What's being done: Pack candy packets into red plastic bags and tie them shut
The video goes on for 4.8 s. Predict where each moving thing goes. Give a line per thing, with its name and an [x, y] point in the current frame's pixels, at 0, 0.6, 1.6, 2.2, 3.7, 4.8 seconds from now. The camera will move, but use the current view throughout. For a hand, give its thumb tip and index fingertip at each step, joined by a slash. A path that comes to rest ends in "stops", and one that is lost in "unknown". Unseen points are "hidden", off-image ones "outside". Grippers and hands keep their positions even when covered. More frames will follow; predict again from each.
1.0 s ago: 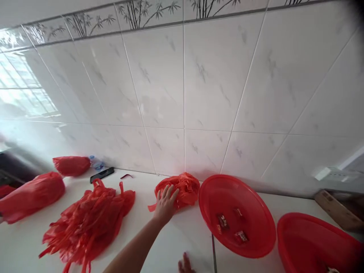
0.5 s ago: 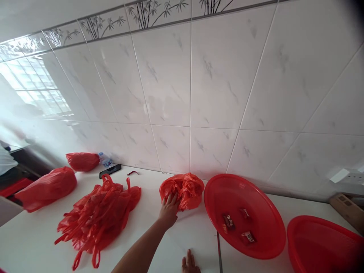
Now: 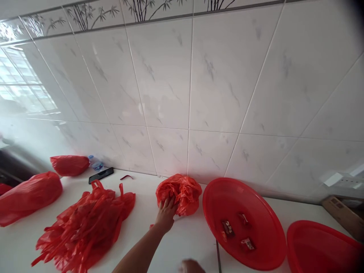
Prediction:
bundle of red plastic bags: [179, 194] [178, 193] [177, 186] stops
red plastic bag: hidden hidden [196, 245] [170, 224] stops
left hand: [171, 219]/[178, 201] [173, 220]/[179, 204] [190, 262]/[188, 249] [166, 229]/[166, 231] outside/[189, 264] outside/[189, 248]
right hand: [179, 247]/[178, 248] [189, 200]/[188, 199] outside outside outside/[232, 272] [221, 270]/[210, 264]

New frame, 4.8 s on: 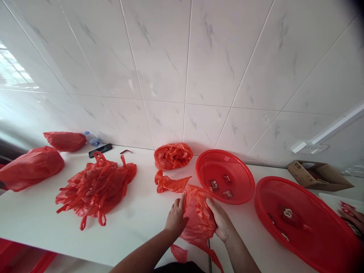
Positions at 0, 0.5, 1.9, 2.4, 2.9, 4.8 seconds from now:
red plastic bag: [198, 216] [199, 198] [187, 213] [181, 212] [184, 211] [176, 222]
handful of red candy packets: [224, 186] [224, 186] [224, 186] [217, 177] [210, 169] [166, 214]
left hand: [185, 217]/[184, 196] [174, 199]/[178, 189] [173, 202]/[171, 212] [168, 199]/[164, 209] [171, 196]/[172, 203] [162, 202]/[164, 204]
right hand: [207, 199]/[199, 199] [228, 205]/[229, 195] [224, 186]/[226, 180] unknown

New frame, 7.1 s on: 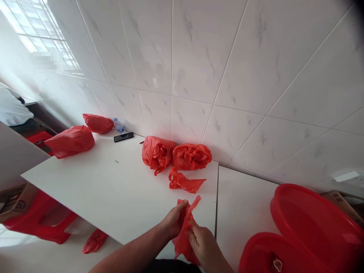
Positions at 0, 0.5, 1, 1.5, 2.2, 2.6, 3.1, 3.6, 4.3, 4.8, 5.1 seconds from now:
red plastic bag: [186, 234] [196, 234] [198, 229] [199, 220] [191, 222] [191, 224] [192, 226] [188, 217] [167, 212] [100, 168] [100, 168]
left hand: [188, 202]/[186, 209] [199, 214]/[195, 196] [194, 202]/[193, 206] [194, 204]/[198, 210] [194, 201]/[187, 210] [191, 201]/[192, 212] unknown
right hand: [188, 232]/[184, 233] [196, 214]/[199, 220] [200, 213]/[199, 212] [206, 210]/[212, 217] [196, 223]/[195, 226] [198, 218]/[197, 212] [200, 212]/[195, 207] [220, 218]/[223, 219] [197, 233]/[194, 225] [199, 198]/[202, 188] [192, 192]/[193, 183]

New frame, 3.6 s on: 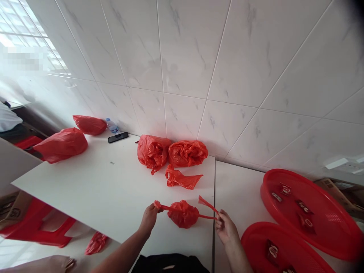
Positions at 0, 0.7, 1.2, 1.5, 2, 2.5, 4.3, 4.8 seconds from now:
red plastic bag: [184, 214] [162, 211] [89, 172] [89, 172] [89, 172] hidden hidden hidden
red plastic bag: [183, 179] [183, 179] [183, 179] [180, 182] [195, 199] [193, 204] [198, 198] [198, 199]
red candy packet: hidden hidden hidden hidden hidden hidden [256, 255] [208, 196]
left hand: [160, 201]/[164, 209] [156, 211]/[161, 210] [132, 176]/[126, 169] [173, 191]/[169, 184] [182, 193]/[181, 194] [181, 202]/[179, 198] [179, 201]/[177, 204] [182, 202]/[179, 206]
right hand: [217, 212]/[220, 212] [196, 229]/[192, 221] [196, 194]/[199, 184] [189, 189]/[190, 180] [209, 219]/[210, 215] [204, 216]/[205, 200] [253, 249]/[255, 250] [203, 195]/[207, 188]

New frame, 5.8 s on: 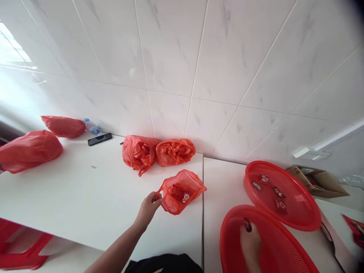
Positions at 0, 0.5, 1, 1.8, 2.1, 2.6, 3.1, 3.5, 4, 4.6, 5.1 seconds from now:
red plastic bag: [181, 191] [182, 192] [180, 190] [182, 214] [179, 219] [177, 220] [179, 219] [174, 214] [174, 214] [99, 182] [83, 176]
red candy packet: [247, 225] [189, 188] hidden hidden hidden hidden hidden hidden hidden hidden hidden
round red plastic basket: [264, 244] [264, 244] [264, 244] [264, 244] [264, 244] [264, 244] [264, 244] [264, 244] [264, 244] [264, 244] [236, 228]
left hand: [164, 198]/[162, 201] [166, 198]/[164, 200] [165, 194]/[163, 198] [169, 197]/[172, 200] [174, 203]/[177, 197] [170, 202]/[169, 203] [171, 206]/[172, 206] [143, 228]/[145, 229] [168, 230]/[174, 206] [110, 186]/[106, 179] [136, 222]/[133, 205]
right hand: [244, 224]/[244, 222] [197, 187]/[203, 177] [197, 190]/[198, 190] [185, 194]/[182, 188] [177, 188]/[181, 201] [178, 203]/[173, 208] [180, 197]/[174, 196] [196, 195]/[192, 192] [180, 209]/[177, 204] [219, 222]/[218, 212] [270, 236]/[264, 223]

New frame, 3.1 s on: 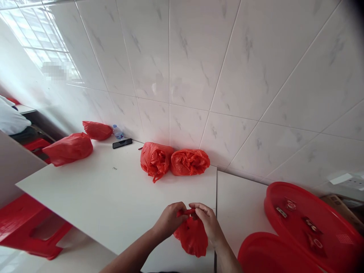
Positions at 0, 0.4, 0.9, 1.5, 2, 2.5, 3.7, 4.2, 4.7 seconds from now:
bundle of red plastic bags: [190, 162] [190, 162] [190, 162] [190, 162] [190, 162] [190, 162] [190, 162] [191, 163] [190, 184]
red plastic bag: [192, 234] [186, 228] [186, 227] [119, 183] [108, 175] stops
round red plastic basket: [276, 256] [276, 256] [276, 256] [276, 256] [263, 255] outside [324, 231] stops
round red plastic basket: [316, 227] [316, 227] [316, 227] [316, 227] [316, 227] [316, 227] hidden hidden [245, 228]
left hand: [185, 217]/[186, 218] [156, 236]/[158, 237] [179, 244]/[186, 218] [130, 187]/[127, 181] [147, 229]/[145, 211] [146, 229]/[145, 210] [192, 181]/[193, 171] [194, 166]/[195, 160] [194, 188]/[200, 189]
right hand: [195, 210]/[188, 207] [210, 210]/[206, 207] [194, 223]/[191, 217] [236, 246]/[235, 234] outside/[293, 259] outside/[303, 259] unknown

